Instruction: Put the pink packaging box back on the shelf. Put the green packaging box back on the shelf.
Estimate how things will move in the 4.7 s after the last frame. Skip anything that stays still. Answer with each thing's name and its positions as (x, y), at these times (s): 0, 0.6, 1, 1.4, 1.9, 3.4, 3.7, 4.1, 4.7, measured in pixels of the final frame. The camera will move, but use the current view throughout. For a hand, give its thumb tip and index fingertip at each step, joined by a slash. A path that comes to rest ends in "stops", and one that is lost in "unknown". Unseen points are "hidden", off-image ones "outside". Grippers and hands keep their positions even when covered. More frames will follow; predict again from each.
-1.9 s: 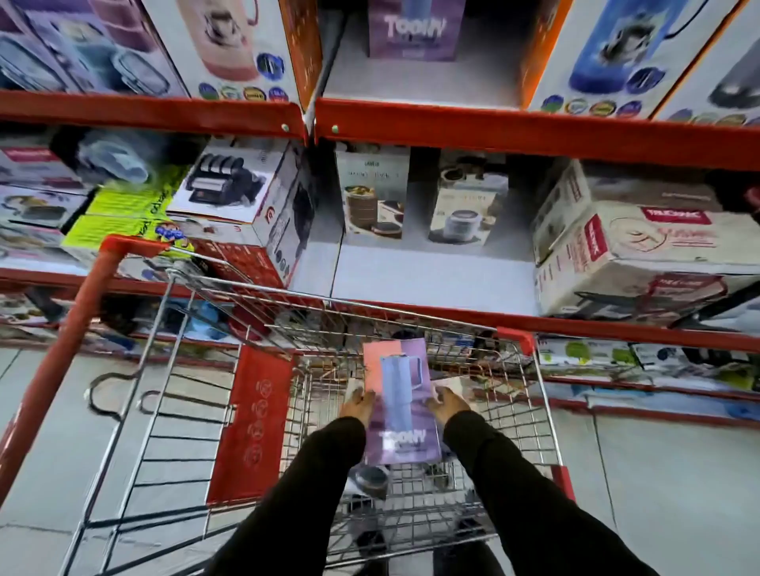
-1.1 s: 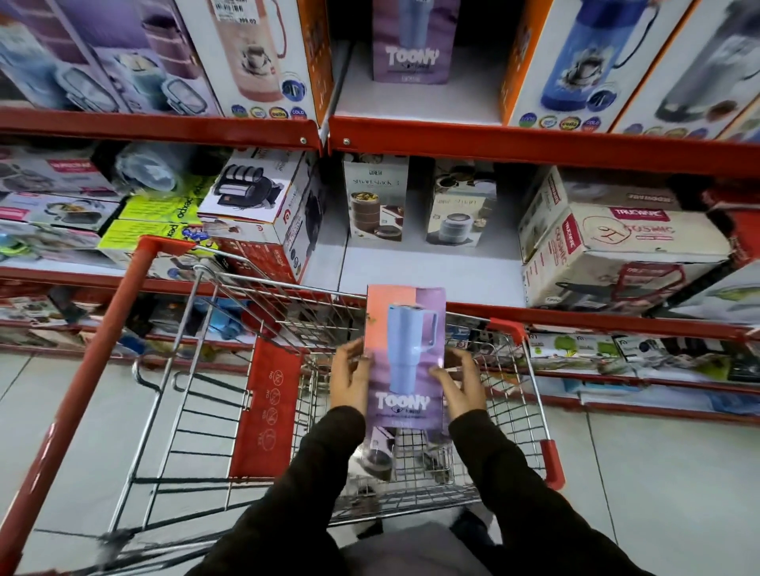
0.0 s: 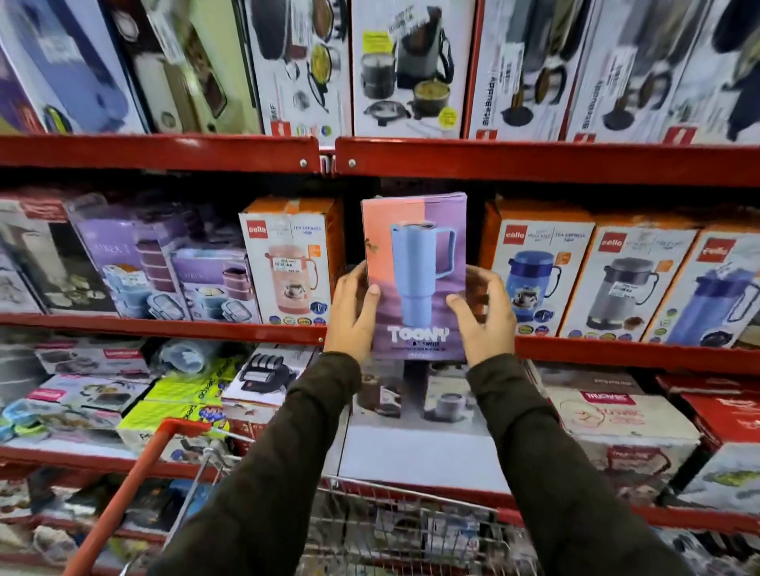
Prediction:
pink and purple Toony tumbler box: (416, 278) (404, 264) stops
green stacked lunchbox package: outside outside outside outside outside outside (381, 565) (391, 498) (383, 422)
left hand: (374, 287)/(369, 263) (374, 283)/(367, 251) (386, 281)/(370, 250) (380, 310)/(377, 290) (370, 481)/(372, 458) outside (342, 562)/(337, 561) (352, 495)/(348, 475) (354, 445)/(347, 415)
right hand: (452, 297)/(465, 272) (429, 290)/(443, 263) (422, 293)/(441, 262) (438, 313)/(443, 299) (419, 475)/(418, 456) outside outside/(420, 561) (431, 514)/(436, 487) (419, 462)/(422, 426)

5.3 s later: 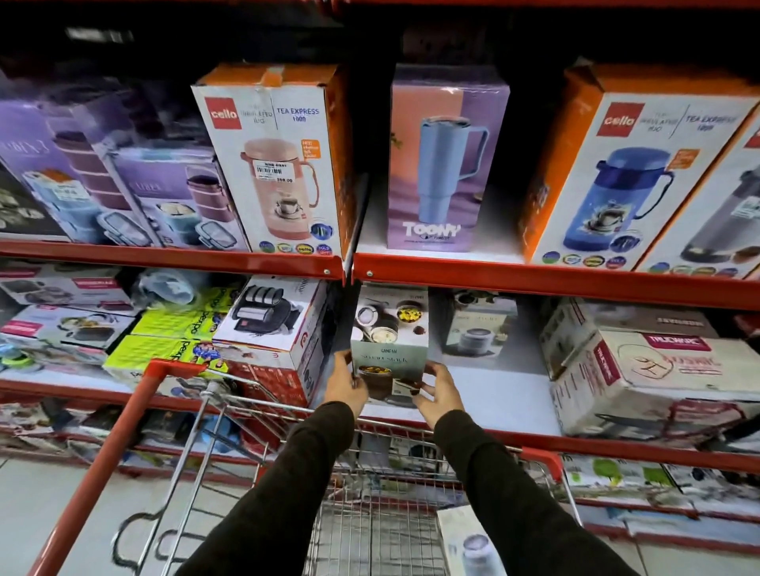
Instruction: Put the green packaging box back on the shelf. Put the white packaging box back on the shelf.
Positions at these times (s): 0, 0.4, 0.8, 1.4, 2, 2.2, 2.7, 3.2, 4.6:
white lunchbox package: (473, 549) (473, 549) (473, 549) (479, 557) (476, 565) (475, 555) (483, 506) (493, 466) (514, 359)
left hand: (364, 379)/(355, 355) (371, 387)/(356, 350) (368, 458)/(369, 427) (450, 569)/(436, 552) (457, 562)/(438, 554) (450, 554)/(438, 543) (441, 510)/(430, 485) (450, 465)/(442, 440) (468, 358)/(464, 352)
right hand: (415, 399)/(422, 366) (418, 395)/(425, 360) (456, 476)/(448, 449) (507, 562)/(516, 551) outside/(509, 564) (510, 573)/(508, 555) (519, 535)/(525, 516) (527, 486)/(539, 453) (536, 373)/(530, 361)

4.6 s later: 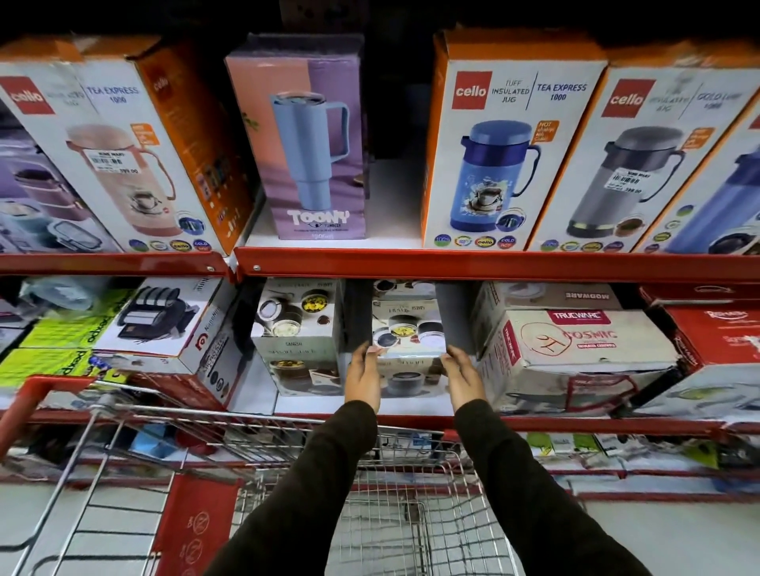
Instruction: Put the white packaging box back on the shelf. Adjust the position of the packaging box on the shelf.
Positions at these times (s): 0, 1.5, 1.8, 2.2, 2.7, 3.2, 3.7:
pink and purple Toony tumbler box: (304, 145) (304, 145) (304, 145) (304, 145) (304, 145) (303, 149) (298, 162)
green stacked lunchbox package: (300, 335) (290, 338) (287, 347) (281, 363) (266, 373) stops
white lunchbox package: (408, 347) (354, 401) stops
left hand: (374, 348)/(375, 341) (252, 333)/(250, 326) (253, 344)/(255, 338) (248, 360)/(252, 354) (209, 241)/(206, 219) (237, 150)/(242, 136) (222, 169)/(230, 148)
right hand: (443, 358)/(441, 346) (326, 336)/(332, 321) (322, 349)/(332, 329) (320, 368)/(330, 346) (354, 250)/(349, 209) (345, 194)/(357, 149) (350, 215)/(355, 162)

